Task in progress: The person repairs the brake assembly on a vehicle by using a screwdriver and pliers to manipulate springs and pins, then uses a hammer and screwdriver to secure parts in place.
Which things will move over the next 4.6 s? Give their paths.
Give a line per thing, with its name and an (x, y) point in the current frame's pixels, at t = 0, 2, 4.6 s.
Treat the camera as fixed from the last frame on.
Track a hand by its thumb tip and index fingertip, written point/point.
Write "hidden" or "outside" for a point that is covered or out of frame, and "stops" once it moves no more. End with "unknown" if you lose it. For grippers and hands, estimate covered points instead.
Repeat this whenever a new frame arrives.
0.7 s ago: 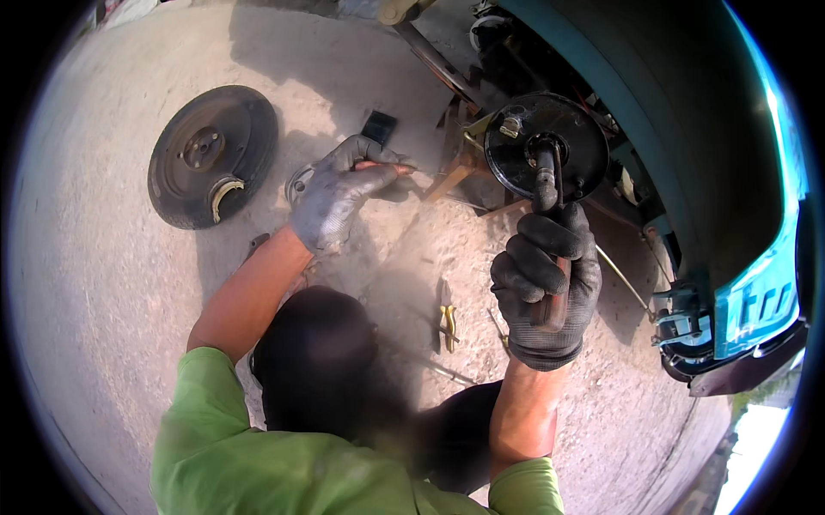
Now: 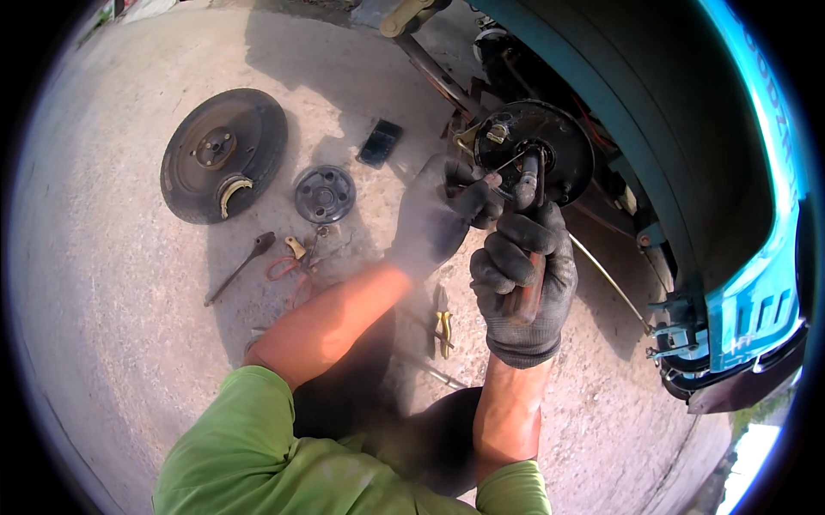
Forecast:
large red-handled screwdriver: (536, 255) (539, 258) (557, 293)
left hand: (485, 186)/(478, 176) (524, 188)/(525, 182) (336, 268)/(336, 259)

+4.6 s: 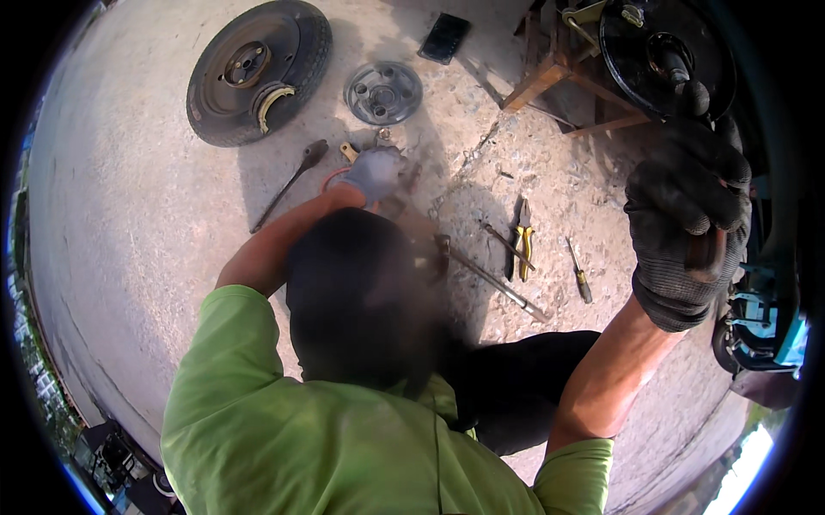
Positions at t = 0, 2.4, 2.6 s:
large red-handled screwdriver: (709, 238) (687, 157) (689, 155)
left hand: (401, 175)/(401, 166) (674, 229)/(648, 221) (705, 224)/(673, 240)
right hand: (724, 122)/(677, 71) (705, 139)/(665, 101) (697, 134)/(653, 95)

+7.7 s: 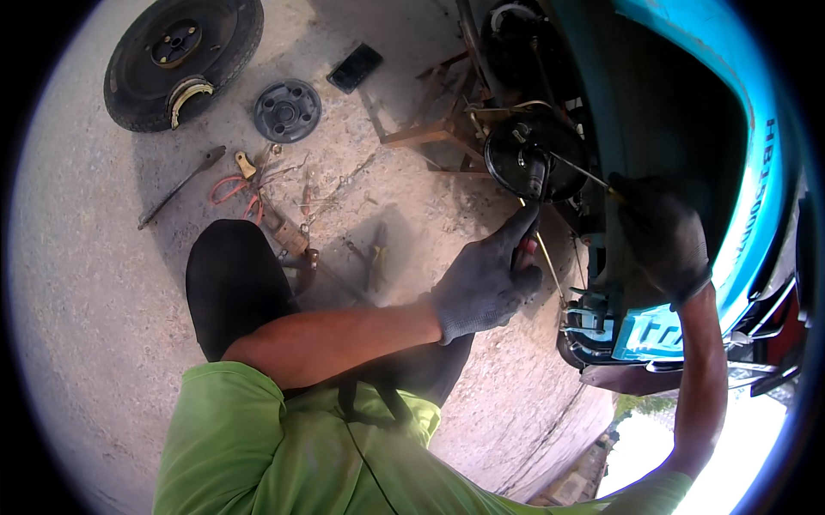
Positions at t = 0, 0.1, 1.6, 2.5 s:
yellow and black screwdriver: (612, 192) (611, 191) (607, 181) (607, 176)
right hand: (636, 207)/(620, 180) (636, 205)/(619, 179) (622, 193)/(611, 177) (622, 188)/(613, 177)

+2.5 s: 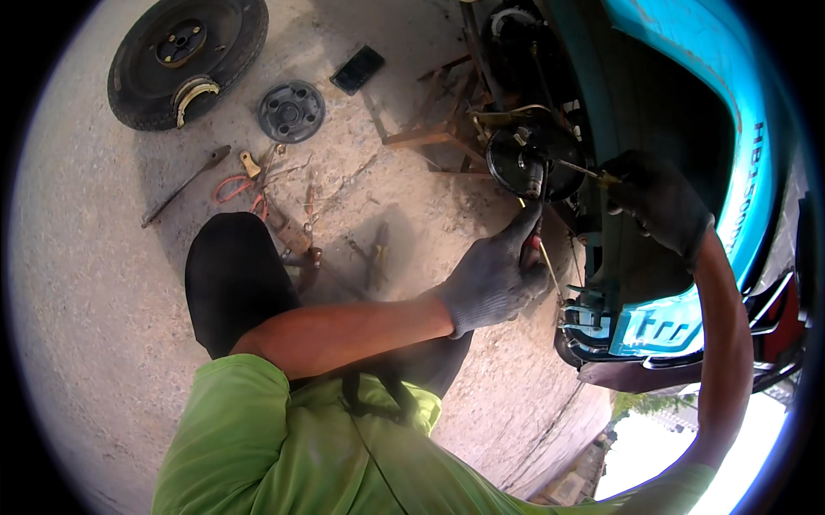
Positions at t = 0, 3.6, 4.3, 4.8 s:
large red-handled screwdriver: (536, 236) (527, 223) (529, 221) (498, 185)
yellow and black screwdriver: (603, 178) (555, 120) (558, 256) (543, 230)
left hand: (535, 272)/(538, 192) (534, 260)/(526, 231) (541, 256)/(532, 215) (486, 224)/(509, 173)
right hand: (617, 189)/(610, 179) (568, 143)/(566, 111) (561, 270)/(563, 247) (542, 250)/(557, 225)

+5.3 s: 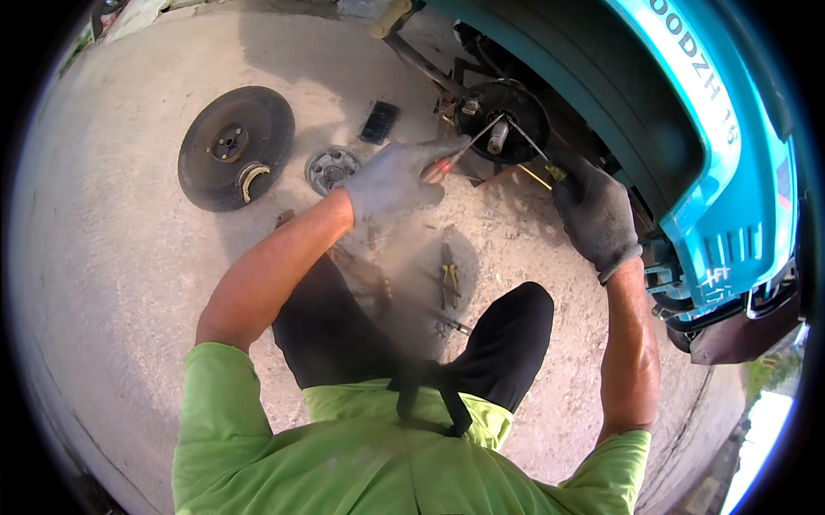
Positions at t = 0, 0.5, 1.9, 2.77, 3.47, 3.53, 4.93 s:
large red-handled screwdriver: (449, 162) (450, 166) (437, 135) (434, 122) (441, 122) (440, 121) (453, 110)
yellow and black screwdriver: (552, 169) (526, 176) (523, 157) (521, 157) (520, 155) (520, 155) (521, 145)
left hand: (438, 193)/(457, 142) (438, 193)/(465, 140) (432, 153)/(457, 121) (409, 130)/(450, 108) (422, 132)/(435, 120) (417, 132)/(445, 111) (433, 118)/(424, 107)
right hand: (565, 185)/(560, 161) (529, 201)/(532, 167) (506, 137)/(490, 139) (505, 140)/(485, 132) (506, 141)/(481, 135) (505, 141)/(481, 136) (499, 130)/(483, 143)

